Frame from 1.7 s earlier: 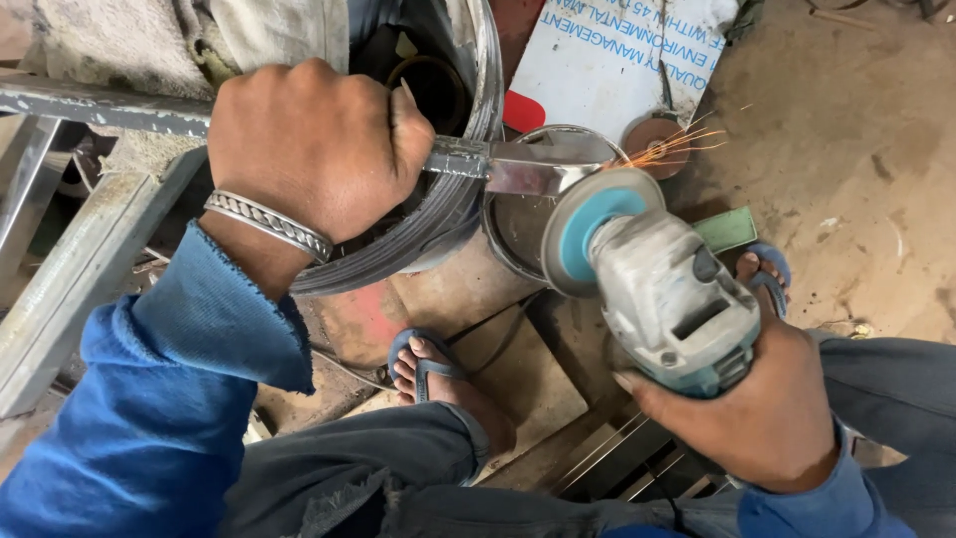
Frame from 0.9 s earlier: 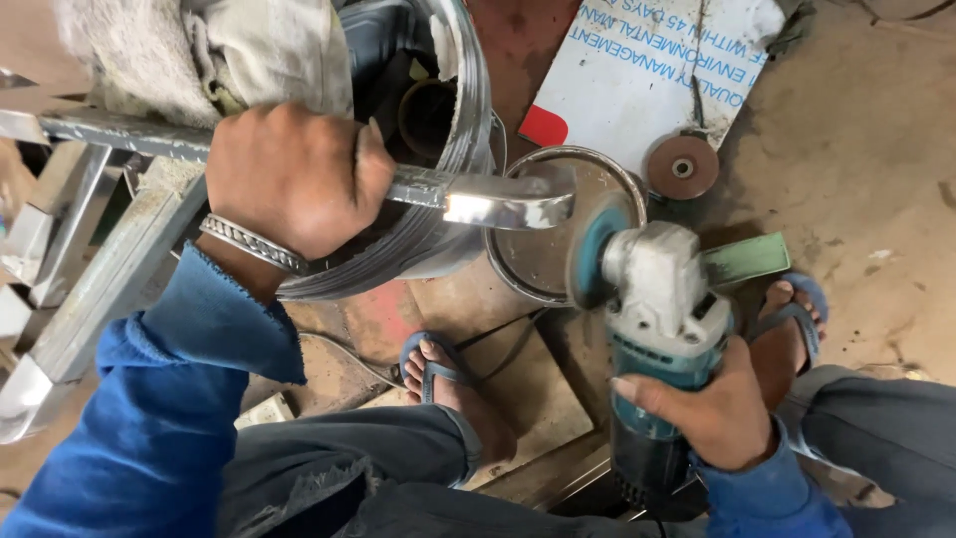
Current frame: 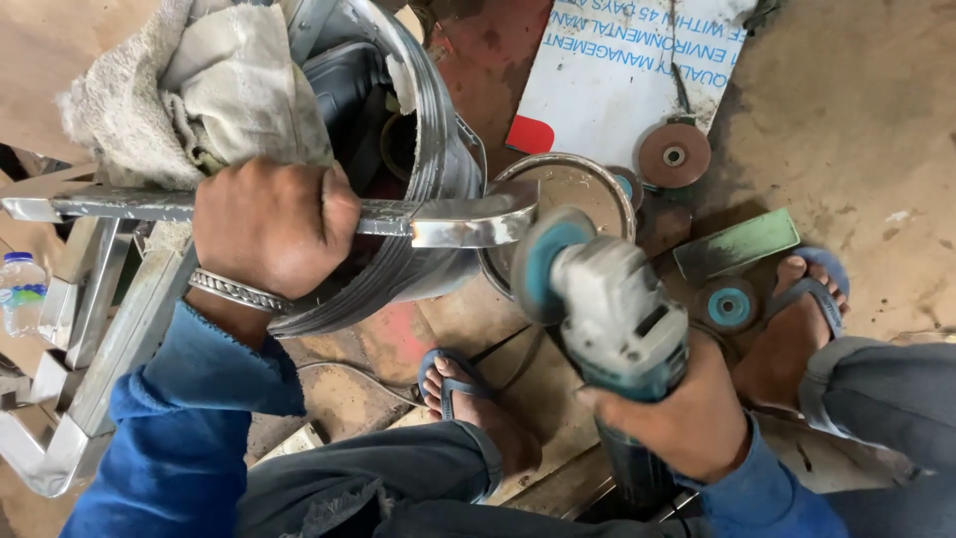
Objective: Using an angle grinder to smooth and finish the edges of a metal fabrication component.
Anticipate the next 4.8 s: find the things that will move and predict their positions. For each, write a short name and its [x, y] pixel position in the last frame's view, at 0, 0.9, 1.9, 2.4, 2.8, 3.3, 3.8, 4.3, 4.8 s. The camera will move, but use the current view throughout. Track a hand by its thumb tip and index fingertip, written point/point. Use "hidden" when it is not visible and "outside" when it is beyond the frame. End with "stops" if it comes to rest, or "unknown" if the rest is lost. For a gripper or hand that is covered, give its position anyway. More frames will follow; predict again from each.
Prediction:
teal and grey angle grinder: [620, 341] [544, 360] [602, 357] [614, 361] [612, 362] [542, 366] [558, 361] [581, 365] [574, 367]
flat metal bar with curved polished ends: [269, 209] [287, 216] stops
left hand: [341, 168]/[308, 223] [330, 175]/[298, 228] [325, 184]/[296, 228] stops
right hand: [585, 392]/[599, 327] [519, 426]/[535, 345] [590, 407]/[570, 329] [605, 414]/[570, 345] [597, 418]/[563, 362] [518, 441]/[523, 371] [522, 429]/[526, 360] [563, 431]/[549, 332] [553, 435]/[551, 330]

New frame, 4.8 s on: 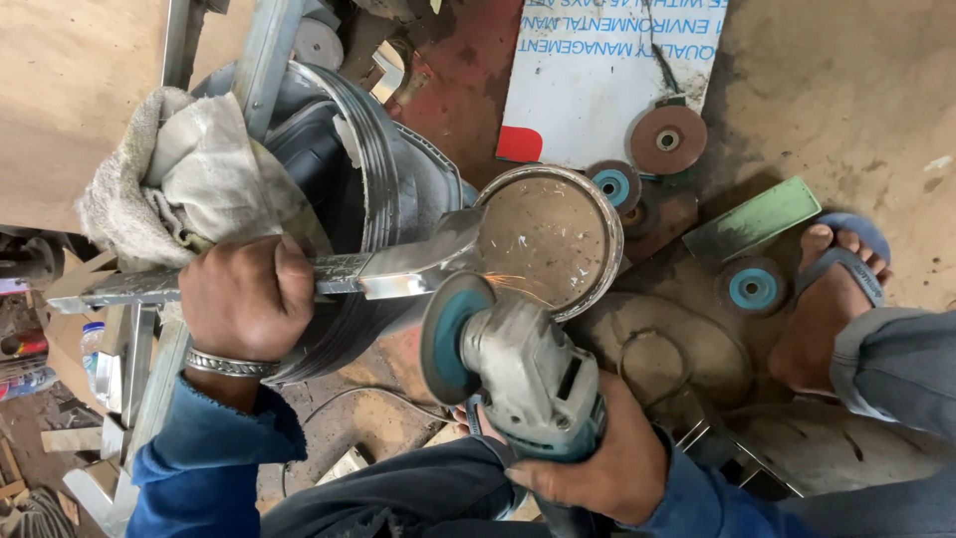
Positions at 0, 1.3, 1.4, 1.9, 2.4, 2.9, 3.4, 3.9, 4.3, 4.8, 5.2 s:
teal and grey angle grinder: [541, 389] [538, 383] [525, 374] [556, 336] [485, 359] [525, 349] [513, 352] [535, 347] [536, 345] [513, 352] [557, 351]
flat metal bar with curved polished ends: [269, 279] [269, 266] [266, 265] [269, 257] [271, 256] [276, 254] stops
left hand: [291, 241]/[282, 282] [300, 222]/[296, 264] [298, 215]/[296, 270] [297, 206]/[294, 261] [307, 205]/[291, 250] [309, 203]/[290, 248] [308, 204]/[290, 246] [308, 201]/[288, 246] stops
right hand: [516, 461]/[522, 352] [511, 446]/[540, 380] [494, 431]/[526, 376] [516, 395]/[560, 347] [448, 426]/[498, 344] [484, 420]/[521, 354] [470, 422]/[502, 380] [492, 415]/[535, 354] [495, 413]/[540, 348] [472, 423]/[507, 374] [526, 388]/[532, 324]

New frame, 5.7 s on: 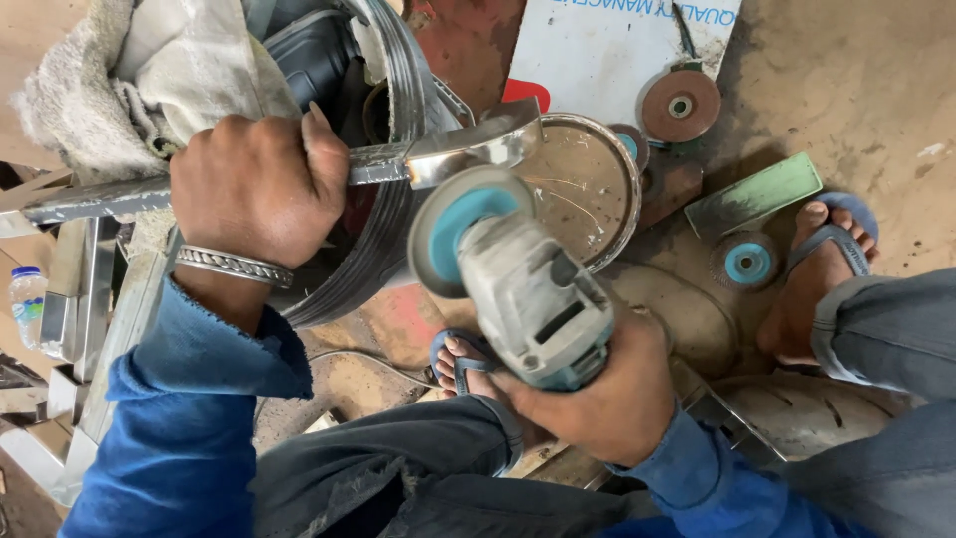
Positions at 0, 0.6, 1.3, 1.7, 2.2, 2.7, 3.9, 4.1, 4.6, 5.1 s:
teal and grey angle grinder: [535, 305] [634, 294] [587, 317] [597, 302] [581, 309] [623, 267] [614, 266] [604, 288] [600, 269] [648, 292]
flat metal bar with curved polished ends: [272, 176] [288, 177] [327, 175] [322, 191] [302, 200] [303, 203] [301, 202] [302, 201] [294, 200] [269, 170]
left hand: [316, 116]/[283, 174] [310, 120]/[297, 184] [319, 132]/[326, 174] [314, 154]/[326, 187] [303, 165]/[298, 214] [306, 168]/[299, 221] [308, 168]/[302, 216] [309, 166]/[305, 214] [304, 160]/[298, 215] [329, 115]/[301, 164]
right hand: [482, 376]/[529, 352] [600, 336]/[594, 297] [601, 247]/[530, 279] [601, 317]/[563, 273] [580, 381]/[567, 311] [635, 320]/[592, 270] [621, 336]/[591, 302] [606, 351]/[574, 295] [610, 327]/[591, 250] [649, 352]/[614, 286]

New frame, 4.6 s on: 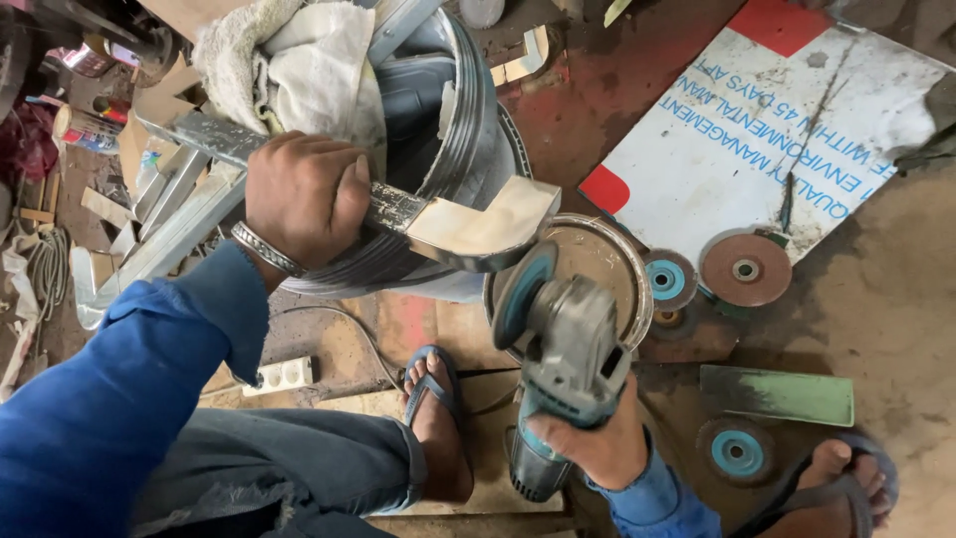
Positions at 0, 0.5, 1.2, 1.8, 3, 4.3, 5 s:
teal and grey angle grinder: [568, 374] [598, 418] [578, 404] [592, 385] [594, 373] [591, 416] [746, 410]
flat metal bar with curved polished ends: [341, 188] [335, 157] [351, 149] [348, 149] [350, 147] [351, 138] hidden
left hand: [361, 163]/[341, 199] [395, 140]/[369, 160] [391, 92]/[361, 138] [388, 92]/[358, 144] [381, 91]/[350, 144] [407, 82]/[364, 135] unknown
right hand: [543, 429]/[573, 352] [565, 472]/[575, 395] [555, 461]/[564, 377] [570, 443]/[577, 351] [580, 439]/[562, 359] [576, 476]/[577, 399] [695, 468]/[698, 376]

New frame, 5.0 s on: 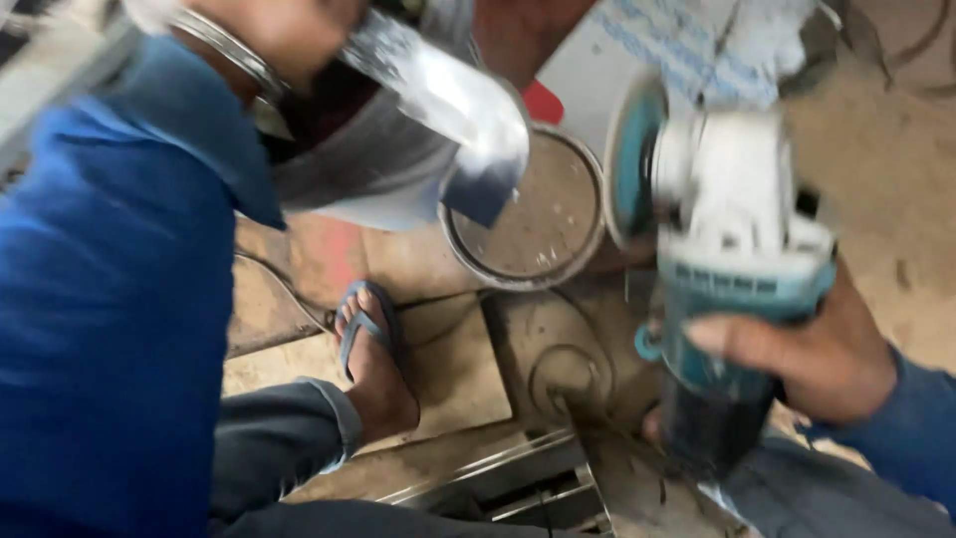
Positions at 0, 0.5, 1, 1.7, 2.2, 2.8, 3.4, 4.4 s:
teal and grey angle grinder: [735, 276] [856, 153] [759, 228] [602, 295] [628, 266] [618, 280] [600, 292] [643, 249]
right hand: [692, 334]/[684, 255] [948, 119]/[863, 105] [816, 411]/[808, 227] [616, 354]/[621, 236] [648, 337]/[651, 210] [642, 341]/[638, 224] [613, 359]/[622, 236] [666, 328]/[647, 217]

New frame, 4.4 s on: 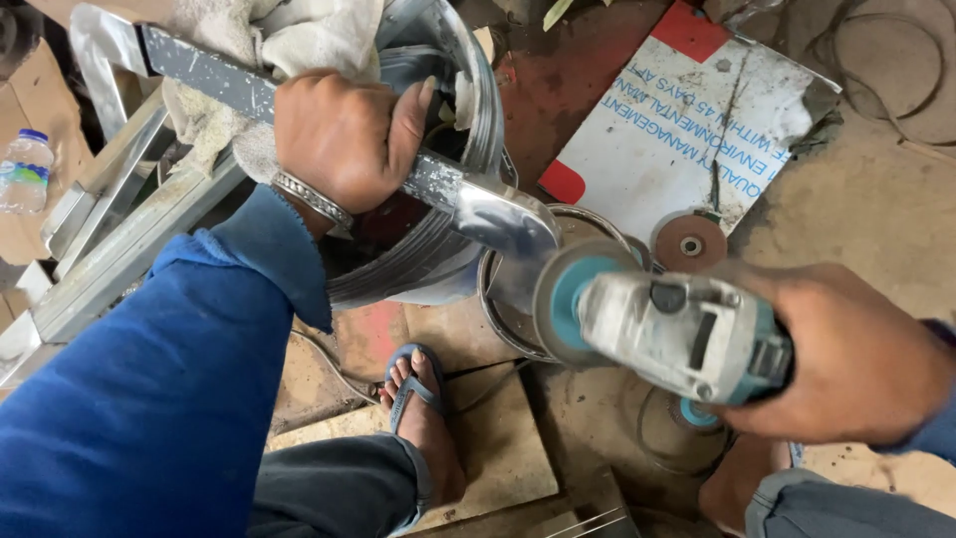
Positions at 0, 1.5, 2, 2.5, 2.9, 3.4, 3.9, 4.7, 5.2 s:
teal and grey angle grinder: [680, 332] [814, 518] outside outside outside [784, 480] [523, 399] [516, 313] [476, 378]
flat metal bar with curved polished ends: [336, 140] [124, 58] outside [495, 408] [486, 369] [377, 347] [379, 341] [392, 341] [387, 340]
left hand: [429, 88]/[374, 146] [269, 44]/outside outside [519, 413]/[507, 364] [505, 369]/[496, 353] [395, 341]/[375, 327] [401, 335]/[385, 350] [401, 341]/[393, 320] [399, 340]/[393, 316]
right hand: [712, 408]/[679, 302] [743, 519]/[791, 441] outside outside/[872, 537] outside/[836, 529] outside/[776, 490] [534, 485]/[540, 373] [494, 411]/[526, 314] [477, 439]/[487, 320]

